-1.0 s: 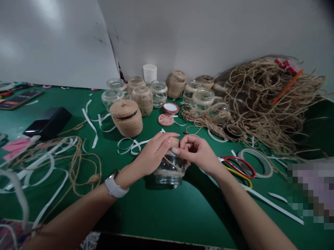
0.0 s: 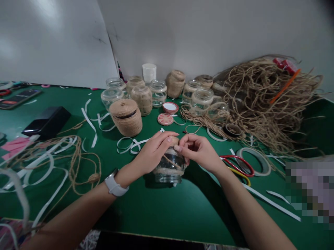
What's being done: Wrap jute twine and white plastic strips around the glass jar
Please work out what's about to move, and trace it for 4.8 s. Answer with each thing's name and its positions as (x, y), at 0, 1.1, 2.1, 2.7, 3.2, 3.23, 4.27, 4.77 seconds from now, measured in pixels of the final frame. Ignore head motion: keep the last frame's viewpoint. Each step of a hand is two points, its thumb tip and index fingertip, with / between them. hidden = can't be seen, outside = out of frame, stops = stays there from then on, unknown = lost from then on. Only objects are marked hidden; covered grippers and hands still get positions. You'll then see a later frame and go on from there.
left hand: (172, 137)/(179, 136) (172, 136)/(180, 137) (172, 137)/(180, 137) (172, 137)/(180, 137) (172, 137)/(180, 137) (172, 137)/(180, 137) (175, 138)/(182, 140) (178, 138)/(179, 145)
right hand: (173, 152)/(180, 150) (173, 153)/(180, 150) (172, 152)/(180, 150) (173, 146)/(181, 150) (172, 151)/(180, 150) (172, 151)/(180, 150) (192, 151)/(192, 154) (190, 148)/(195, 152)

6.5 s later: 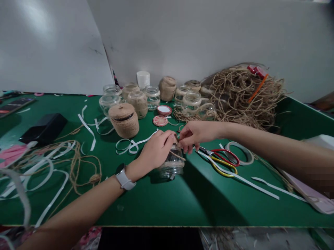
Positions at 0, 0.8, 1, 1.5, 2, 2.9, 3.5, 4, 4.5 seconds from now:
right hand: (176, 150)/(185, 150) (188, 148)/(186, 151) (190, 146)/(192, 151) (190, 147)/(190, 149) (185, 149)/(187, 148) (182, 145)/(184, 147) (181, 145)/(184, 147) (183, 137)/(184, 146) (181, 146)/(184, 147)

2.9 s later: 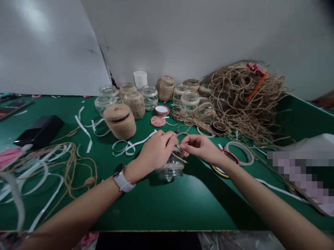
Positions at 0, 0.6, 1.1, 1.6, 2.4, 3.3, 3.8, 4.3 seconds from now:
right hand: (178, 147)/(181, 149) (178, 147)/(182, 148) (180, 139)/(181, 148) (177, 148)/(182, 148) (178, 146)/(181, 148) (191, 145)/(191, 152) (192, 145)/(195, 151) (191, 146)/(193, 150)

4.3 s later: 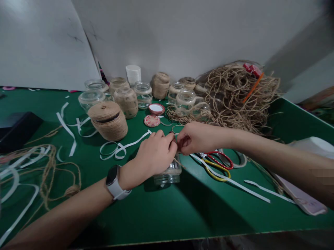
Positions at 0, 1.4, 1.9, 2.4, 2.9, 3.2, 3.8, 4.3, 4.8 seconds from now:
glass jar partly wrapped in jute twine: (168, 165) (156, 164) (156, 164) (156, 165) (159, 166) (163, 164) stops
short white plastic strip: hidden (186, 159) (183, 167) (180, 175) stops
left hand: (172, 143)/(171, 144) (157, 138)/(165, 141) (156, 138)/(165, 141) (157, 140)/(165, 142) (157, 137)/(164, 131) (170, 181)/(165, 137) (168, 181)/(164, 138) (164, 178)/(161, 138) (163, 178)/(160, 138)
right hand: (186, 150)/(188, 154) (187, 158)/(192, 161) (179, 166)/(177, 166) (179, 160)/(178, 166) (171, 150)/(178, 163) (178, 140)/(186, 153) (179, 148)/(185, 159) (177, 147)/(180, 158) (175, 148)/(178, 159)

